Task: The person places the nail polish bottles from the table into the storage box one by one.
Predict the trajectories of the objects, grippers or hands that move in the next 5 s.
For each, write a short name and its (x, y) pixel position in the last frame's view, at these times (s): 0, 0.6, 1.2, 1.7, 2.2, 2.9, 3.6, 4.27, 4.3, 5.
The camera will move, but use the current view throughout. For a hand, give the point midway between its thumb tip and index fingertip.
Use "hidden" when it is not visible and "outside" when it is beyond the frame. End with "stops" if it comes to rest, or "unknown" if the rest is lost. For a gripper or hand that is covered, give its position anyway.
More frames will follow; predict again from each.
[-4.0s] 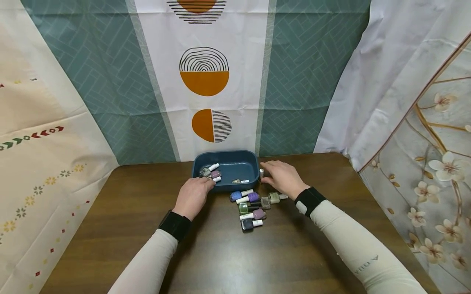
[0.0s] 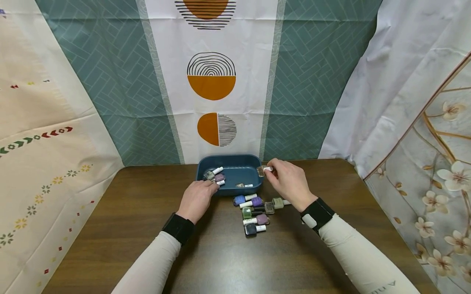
brown nail polish bottle with white cap: (264, 170) (253, 174) (252, 173) (250, 174) (250, 173) (251, 176) hidden hidden hidden (250, 179)
right hand: (265, 171) (252, 174) (249, 174) (248, 173) (249, 172) (250, 175) (248, 181) stops

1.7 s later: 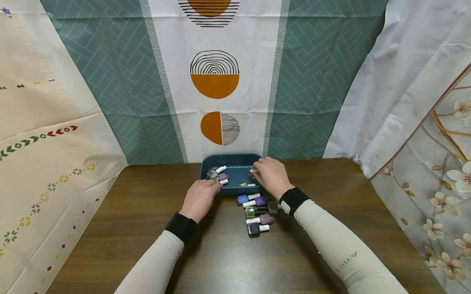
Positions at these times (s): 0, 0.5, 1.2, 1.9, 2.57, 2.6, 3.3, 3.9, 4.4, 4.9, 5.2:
right hand: (252, 173) (253, 172) (253, 175) (251, 180) (251, 181) (251, 181) (252, 179) (253, 175) (257, 179) (266, 185) (272, 190)

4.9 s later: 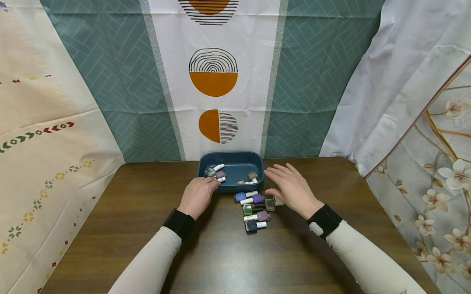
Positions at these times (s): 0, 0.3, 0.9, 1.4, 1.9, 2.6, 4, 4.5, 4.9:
pale green nail polish bottle: (279, 202) (279, 202) (279, 202) (279, 202) (281, 201) (281, 200) (275, 188) (263, 179) (254, 172)
right hand: (263, 183) (270, 188) (276, 197) (281, 199) (285, 200) (286, 201) (281, 191) (268, 181) (259, 175)

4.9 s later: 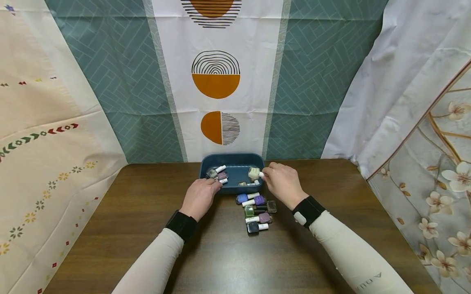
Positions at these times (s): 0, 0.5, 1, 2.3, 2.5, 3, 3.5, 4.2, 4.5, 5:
pale green nail polish bottle: (256, 173) (249, 170) (248, 173) (248, 178) stops
right hand: (261, 176) (254, 174) (253, 176) (251, 180) (251, 179) (252, 177) (254, 181) (260, 199) (262, 206) (266, 216)

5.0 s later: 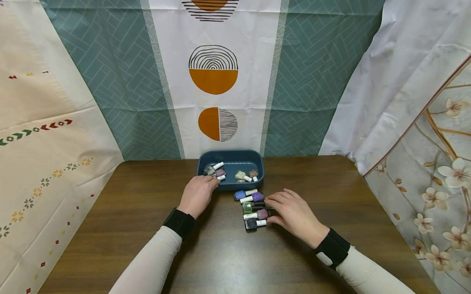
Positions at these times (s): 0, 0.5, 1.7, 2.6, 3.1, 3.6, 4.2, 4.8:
mauve nail polish bottle with white cap: (259, 215) (259, 215) (259, 215) (259, 215) (259, 214) (259, 215) (260, 207) (256, 183)
right hand: (264, 213) (267, 216) (268, 216) (264, 217) (264, 218) (265, 218) (265, 209) (262, 187)

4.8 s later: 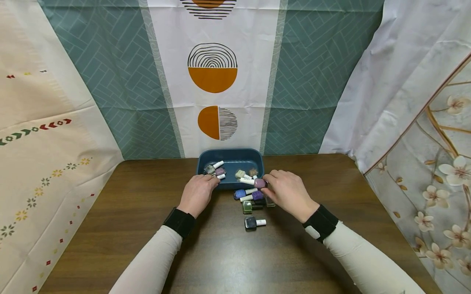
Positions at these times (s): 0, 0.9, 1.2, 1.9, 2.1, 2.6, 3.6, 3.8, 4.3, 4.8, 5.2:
mauve nail polish bottle with white cap: (256, 182) (247, 167) (246, 168) (247, 169) (247, 171) (246, 171) (245, 176) stops
right hand: (261, 186) (253, 172) (251, 172) (253, 174) (252, 174) (251, 174) (251, 173) (251, 173) (251, 177) (251, 196) (253, 210)

